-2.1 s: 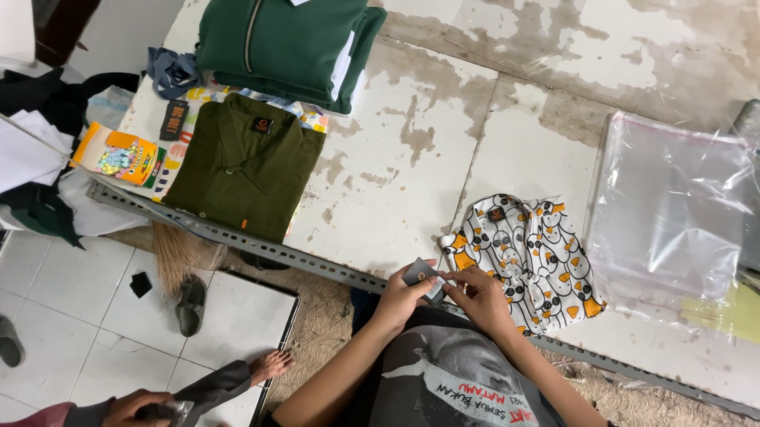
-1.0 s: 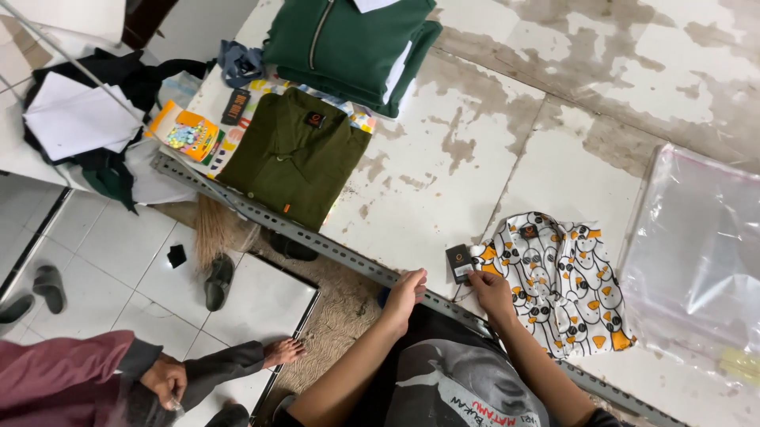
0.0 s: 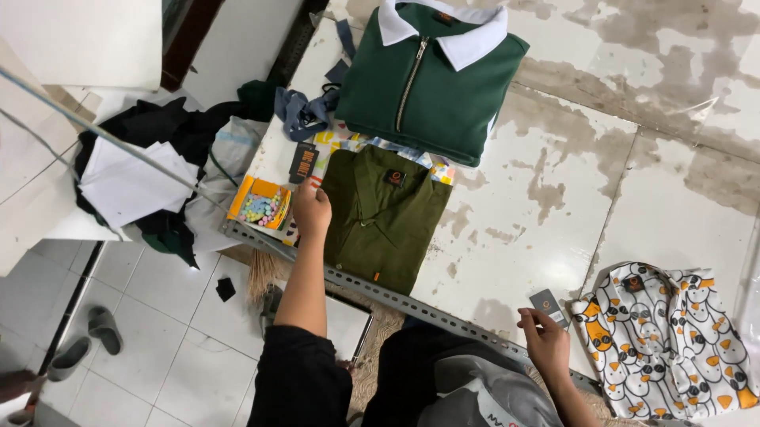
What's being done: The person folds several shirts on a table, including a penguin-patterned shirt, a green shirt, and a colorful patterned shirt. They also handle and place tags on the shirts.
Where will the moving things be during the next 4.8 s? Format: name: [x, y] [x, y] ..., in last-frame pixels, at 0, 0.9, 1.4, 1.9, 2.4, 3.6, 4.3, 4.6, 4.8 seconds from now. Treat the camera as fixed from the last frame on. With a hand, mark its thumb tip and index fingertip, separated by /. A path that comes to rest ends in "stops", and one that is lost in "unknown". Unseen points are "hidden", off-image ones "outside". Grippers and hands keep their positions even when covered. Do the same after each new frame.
dark gray hang tag: [304, 163] [304, 147] [495, 287] [583, 354] [565, 327] [566, 274] stops
dark gray hang tag: hidden hidden hidden [556, 332] [564, 328] [564, 312] [540, 310] stops
dark gray hang tag: hidden hidden hidden hidden [533, 319] [502, 315] [504, 320] stops
left hand: [316, 189]/[309, 178] [305, 158]/[300, 155] [489, 313]/[486, 293] [548, 337]/[543, 322] [564, 344]/[553, 324] [503, 312]/[495, 309] [505, 316]/[494, 312] [501, 317]/[490, 312] [496, 317]/[486, 312]
right hand: [524, 312]/[519, 317] [504, 304]/[502, 304] [495, 301]/[495, 284] [579, 353]/[578, 363] [570, 344]/[575, 322] [559, 323]/[555, 318] [544, 319]/[549, 307] [536, 315]/[550, 289] [535, 312]/[546, 291]

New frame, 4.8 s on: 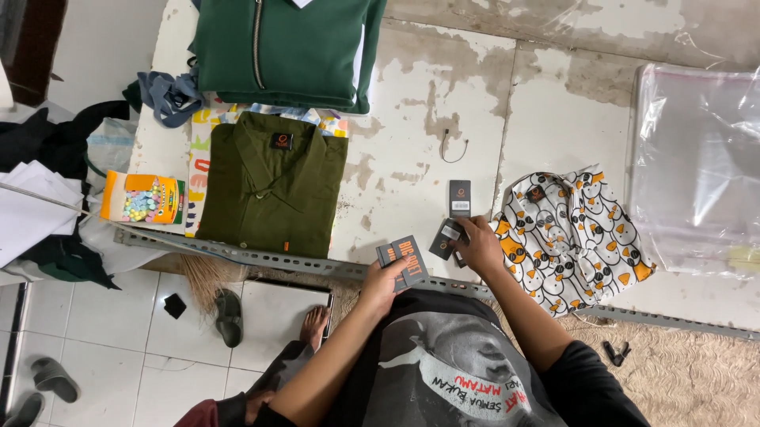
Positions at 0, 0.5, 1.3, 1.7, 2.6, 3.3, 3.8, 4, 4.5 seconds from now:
dark gray hang tag: [446, 238] [445, 212] [445, 212] [445, 212] [445, 212] [445, 212] [445, 212] [445, 212] [433, 207]
dark gray hang tag: [410, 260] [420, 261] [424, 244] stops
dark gray hang tag with orange lettering: hidden [400, 260] [402, 263] [409, 268] [433, 253] stops
dark gray hang tag: hidden hidden [386, 255] [389, 266] [394, 264] [389, 270] [402, 254] [413, 246] [409, 250]
left hand: [407, 256]/[401, 255] [423, 258]/[415, 254] [407, 253]/[407, 257] [410, 262]/[400, 263] [372, 244]/[409, 244] [394, 267]/[400, 260] [405, 262]/[402, 251] [406, 251]/[392, 224] [252, 252]/[236, 251]
right hand: [452, 245]/[459, 222] [433, 262]/[430, 263] [433, 271]/[432, 253] [429, 271]/[426, 276] [441, 269]/[439, 270] [449, 268]/[451, 267] [444, 271]/[442, 255] [460, 241]/[461, 240] [443, 222]/[452, 223]

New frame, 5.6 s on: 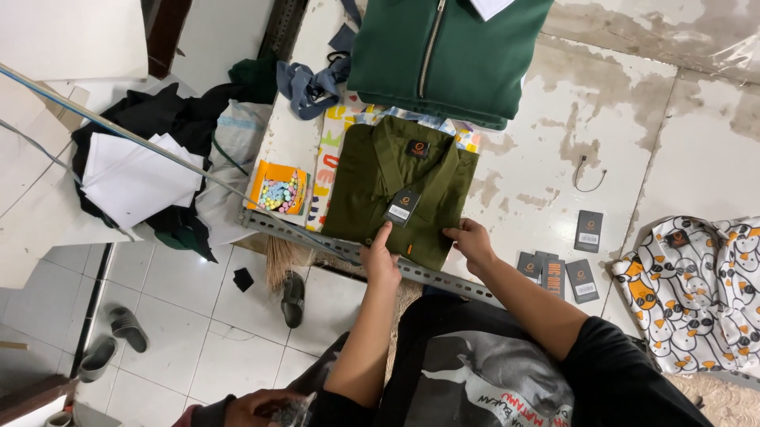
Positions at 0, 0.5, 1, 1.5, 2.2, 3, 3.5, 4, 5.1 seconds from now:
olive green shirt: [399, 193] [400, 191] [411, 203] [496, 229] [687, 131] [644, 150] [642, 152] [668, 141] [668, 141]
dark gray hang tag: [401, 208] [404, 202] [416, 210] [510, 227] [724, 157] [694, 185] [691, 190] [694, 184] [664, 152]
left hand: [395, 214]/[363, 240] [402, 213]/[379, 219] [410, 225]/[390, 223] [509, 239]/[470, 235] [749, 164]/[661, 180] [694, 114]/[708, 95] [698, 73]/[697, 72] [713, 114]/[709, 113] [548, 291]/[527, 270]
right hand: [442, 230]/[447, 228] [432, 220]/[445, 218] [466, 211]/[436, 227] [535, 217]/[530, 209] outside/[752, 142] [684, 183]/[716, 171] [686, 185]/[712, 172] [701, 176]/[707, 165] [596, 294]/[609, 283]

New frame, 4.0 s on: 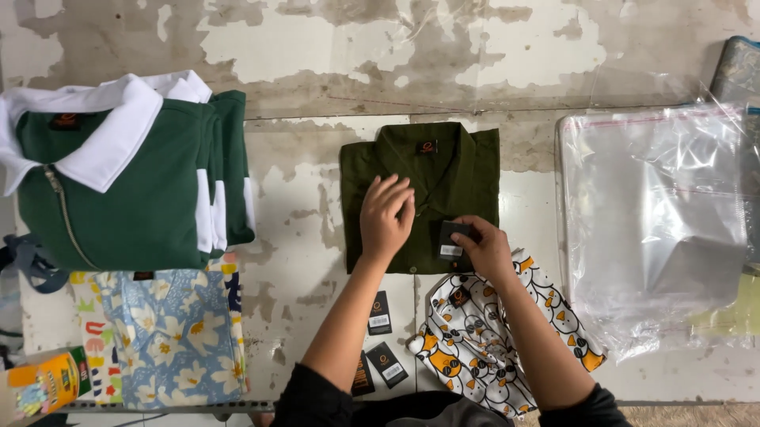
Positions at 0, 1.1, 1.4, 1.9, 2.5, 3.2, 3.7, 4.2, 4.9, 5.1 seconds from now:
blue floral shirt: [172, 337] [172, 337] [172, 337] [172, 337] [172, 337] [172, 337] [172, 337] [172, 337] [160, 348] [175, 345]
dark gray hang tag: [386, 364] [385, 369] [390, 369] [391, 394] [432, 399] [474, 395] [352, 413] [172, 409] [146, 408] [146, 408]
dark gray hang tag: [452, 241] [416, 216] stops
left hand: [412, 196]/[413, 191] [341, 402]/[317, 386] [332, 409]/[314, 388] [229, 405]/[215, 388] [238, 406]/[220, 390] [296, 400]/[288, 392] [306, 405]/[300, 393] outside/[173, 422] [177, 408]/[190, 394] [189, 410]/[194, 405]
right hand: [448, 238]/[454, 223] [387, 390]/[399, 372] [385, 390]/[404, 375] [391, 409]/[407, 386] [442, 399]/[438, 392] [487, 389]/[487, 372] [378, 402]/[373, 386] [207, 399]/[218, 376] [187, 378]/[234, 360] [232, 363]/[246, 352]

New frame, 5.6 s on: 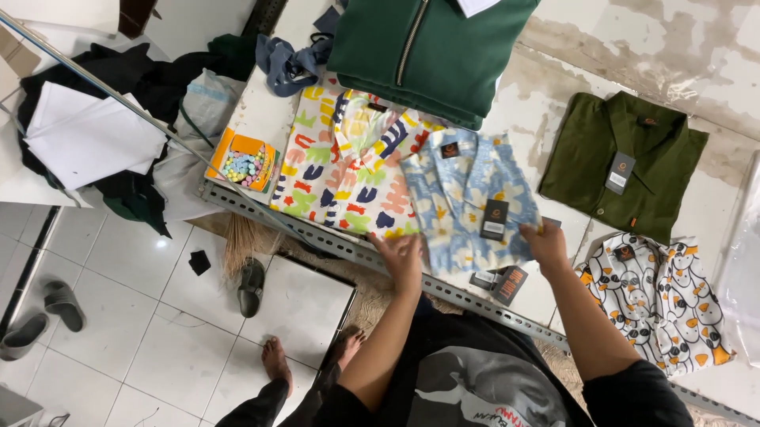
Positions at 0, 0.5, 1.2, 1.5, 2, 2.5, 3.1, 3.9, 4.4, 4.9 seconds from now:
blue floral shirt: [470, 202] [499, 207] stops
colorful abstract-patterned shirt: [353, 166] [353, 166] [358, 168] [359, 169] [360, 166] [365, 161] [366, 165] [422, 239] [605, 261] outside
dark gray hang tag: [494, 219] [518, 223] [380, 181] [380, 181] [380, 181] [380, 181] [385, 172] [462, 243] [711, 261] outside
left hand: [418, 231]/[366, 233] [353, 220]/[330, 234] [330, 210]/[324, 218] [341, 202]/[326, 215] [366, 194]/[356, 202] [366, 194]/[365, 200] [370, 197]/[369, 199] [393, 188]/[413, 171] [584, 148]/[602, 140] outside
right hand: [516, 228]/[524, 226] [498, 230]/[532, 216] [409, 226]/[427, 219] [407, 210]/[411, 215] [413, 205]/[424, 214] [405, 178]/[407, 200] [387, 169]/[390, 187] [497, 257]/[496, 256] [701, 269]/[697, 273] outside

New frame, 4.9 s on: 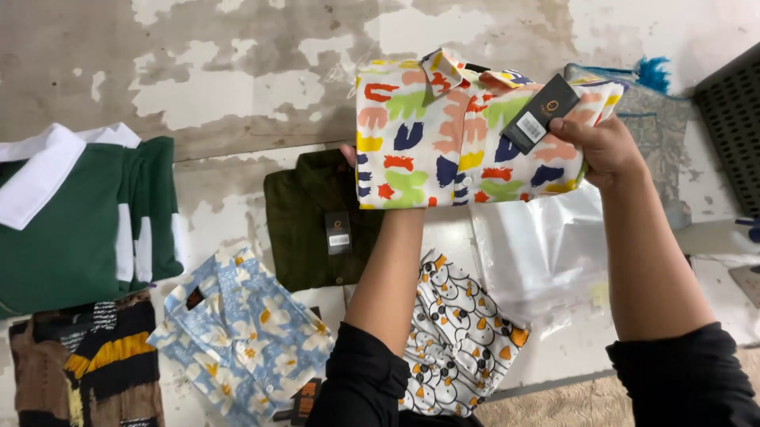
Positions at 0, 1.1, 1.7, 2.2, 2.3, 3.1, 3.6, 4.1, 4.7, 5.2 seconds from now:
penguin-patterned shirt: [457, 334] [437, 330] [454, 329] [454, 335] [454, 335] [454, 335] [457, 329] [458, 327] [461, 330] [451, 340]
dark gray hang tag: [540, 114] [497, 143] stops
dark gray hang tag with orange lettering: [306, 401] [306, 401] [306, 401] [324, 398] [328, 401] [359, 384] stops
left hand: [381, 165]/[400, 151] [382, 328]/[365, 313] [379, 342]/[370, 321] [323, 426]/[322, 401] outside/[326, 406] outside/[287, 404] outside/[287, 406] outside/[289, 406] outside/[289, 408] outside/[303, 415]
right hand: [555, 125]/[545, 110] [462, 298]/[477, 272] [489, 292]/[503, 292] [383, 393]/[376, 375] [358, 410]/[347, 390] [456, 314]/[454, 304] [442, 255]/[438, 252] [441, 256]/[434, 259] [441, 269]/[434, 261] [373, 391]/[358, 384]

